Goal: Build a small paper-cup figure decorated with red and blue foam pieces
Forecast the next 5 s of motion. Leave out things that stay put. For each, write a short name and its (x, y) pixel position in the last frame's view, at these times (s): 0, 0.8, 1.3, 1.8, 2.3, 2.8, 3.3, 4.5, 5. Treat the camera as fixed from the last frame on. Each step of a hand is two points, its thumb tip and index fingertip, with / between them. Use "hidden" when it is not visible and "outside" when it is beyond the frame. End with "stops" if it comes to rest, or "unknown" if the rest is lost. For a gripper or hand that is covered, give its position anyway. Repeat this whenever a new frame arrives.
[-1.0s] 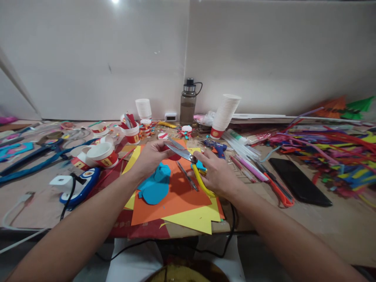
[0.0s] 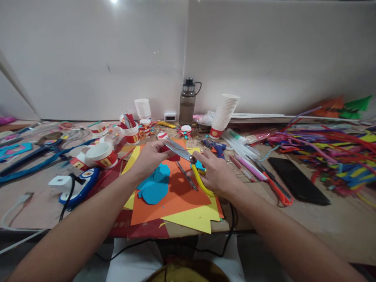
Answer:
scissors with red and yellow handles: (192, 159) (192, 159) (192, 158) (192, 159) (192, 160) (192, 162) (193, 160) (181, 189) (181, 189)
red foam circle: (173, 156) (173, 157) (172, 155) (172, 157) (172, 157) (170, 159) (168, 155) (176, 148) (179, 149)
left hand: (180, 151)/(180, 148) (178, 150)/(179, 148) (177, 147)/(177, 146) (178, 150)/(178, 149) (177, 151)/(179, 149) (174, 152)/(177, 149) (172, 150)/(173, 150) (168, 148)/(171, 146) (164, 147)/(159, 148)
right hand: (188, 171)/(192, 156) (188, 171)/(191, 156) (189, 170)/(191, 157) (188, 171)/(191, 156) (188, 172)/(191, 157) (187, 173)/(191, 159) (189, 172)/(193, 163) (171, 153)/(168, 145) (183, 149)/(181, 147)

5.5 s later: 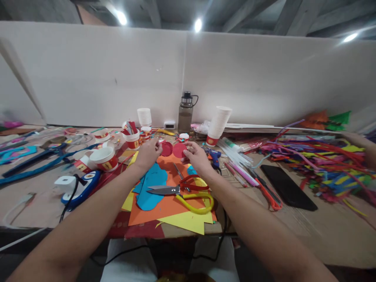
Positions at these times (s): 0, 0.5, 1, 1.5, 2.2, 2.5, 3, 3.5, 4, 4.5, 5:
red foam circle: (179, 150) (179, 150) (177, 150) (179, 152) (176, 155) (175, 156) (174, 156) (175, 157) (180, 162) stops
red foam circle: (166, 149) (172, 151) (173, 151) hidden hidden hidden hidden (169, 160) (164, 154) (164, 154) (162, 148)
left hand: (160, 146)/(160, 148) (173, 146)/(173, 145) (174, 147)/(173, 146) (176, 149)/(179, 147) (173, 146)/(182, 147) (171, 146)/(179, 149) (172, 146)/(179, 148) (172, 149)/(178, 152) (163, 142)/(173, 149) (164, 147)/(170, 148) (166, 146)/(164, 144)
right hand: (183, 151)/(183, 146) (182, 149)/(185, 149) (182, 149)/(186, 151) (183, 149)/(189, 150) (179, 154)/(182, 147) (179, 155)/(175, 147) (178, 154)/(175, 149) (183, 151)/(184, 151) (189, 158)/(189, 154) (199, 169)/(197, 170) (183, 183)/(182, 180)

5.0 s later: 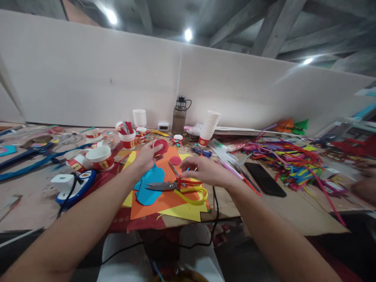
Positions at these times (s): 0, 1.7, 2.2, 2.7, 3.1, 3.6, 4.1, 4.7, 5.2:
red foam circle: (160, 146) hidden (161, 161) stops
red and white paper cup: (101, 158) (101, 158) (94, 157) (159, 133) (171, 147) (173, 154) (173, 155) (173, 156) (172, 153)
small blue foam strip: hidden hidden hidden (154, 138) (169, 148) hidden hidden hidden (176, 152)
right hand: (182, 177)/(181, 175) (137, 157)/(132, 151) (101, 160)/(101, 159) (164, 143)/(160, 142) (179, 156)/(174, 153) (179, 155)/(175, 153) (179, 158)/(173, 158) (177, 158)/(172, 160) (178, 152)/(179, 153)

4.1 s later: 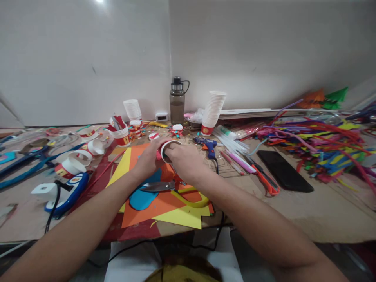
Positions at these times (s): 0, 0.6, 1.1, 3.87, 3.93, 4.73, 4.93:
red foam circle: hidden hidden hidden (176, 153) (176, 151) (168, 140) (169, 143)
red and white paper cup: (167, 151) (167, 152) (166, 148) hidden (120, 150) stops
right hand: (174, 154)/(168, 154) (172, 154)/(168, 156) (172, 148)/(174, 148) (175, 158)/(174, 146) (176, 157)/(175, 142) (189, 132)/(188, 131) (181, 138)/(178, 139)

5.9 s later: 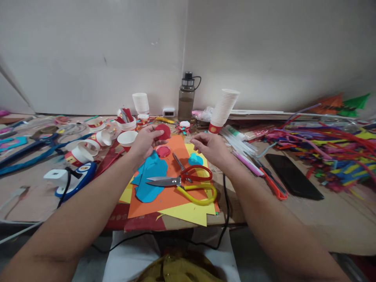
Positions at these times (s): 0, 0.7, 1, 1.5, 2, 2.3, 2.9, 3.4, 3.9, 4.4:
red foam circle: (163, 132) (171, 140) (177, 144) (180, 151) stops
left hand: (165, 131)/(162, 130) (172, 137)/(169, 138) (178, 141)/(174, 142) (184, 145)/(176, 147) (186, 147)/(178, 149) (184, 144)/(178, 148) (186, 144)/(179, 150) (187, 144)/(179, 150) (185, 144)/(175, 148) (184, 145)/(176, 148)
right hand: (192, 141)/(191, 145) (191, 146)/(188, 149) (186, 143)/(185, 139) (184, 145)/(179, 144) (186, 145)/(184, 147) (184, 145)/(183, 145) (187, 145)/(186, 146) (186, 144)/(185, 146) (187, 144)/(185, 144) (191, 145)/(189, 146)

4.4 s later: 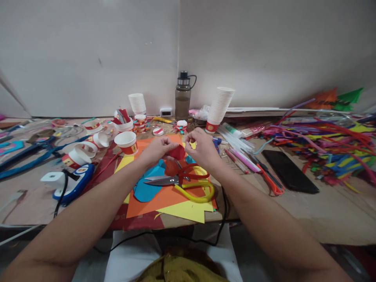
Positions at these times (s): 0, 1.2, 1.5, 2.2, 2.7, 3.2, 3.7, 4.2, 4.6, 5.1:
red foam circle: (177, 152) (174, 143) (175, 143) (176, 145) hidden hidden hidden hidden hidden hidden
blue foam circle: (190, 160) (190, 160) (190, 160) (190, 160) (183, 145) (182, 147) (179, 147) (175, 147) (174, 145) (174, 144)
small blue foam strip: hidden hidden hidden hidden (196, 138) (190, 140) (191, 139) (190, 144) (190, 147) (190, 151)
left hand: (181, 144)/(174, 147) (173, 141)/(170, 139) (174, 141)/(170, 139) (175, 143)/(171, 141) (178, 147)/(178, 145) (178, 150)/(181, 150) (182, 145)/(176, 148) (177, 145)/(174, 147) (176, 143)/(170, 142) (175, 142)/(171, 141)
right hand: (187, 144)/(186, 145) (193, 155)/(190, 149) (192, 158)/(189, 154) (197, 152)/(191, 150) (192, 138)/(194, 137) (186, 141)/(191, 141) (188, 141)/(191, 141) (186, 142)/(188, 141) (187, 146)/(187, 145) (191, 146)/(191, 144)

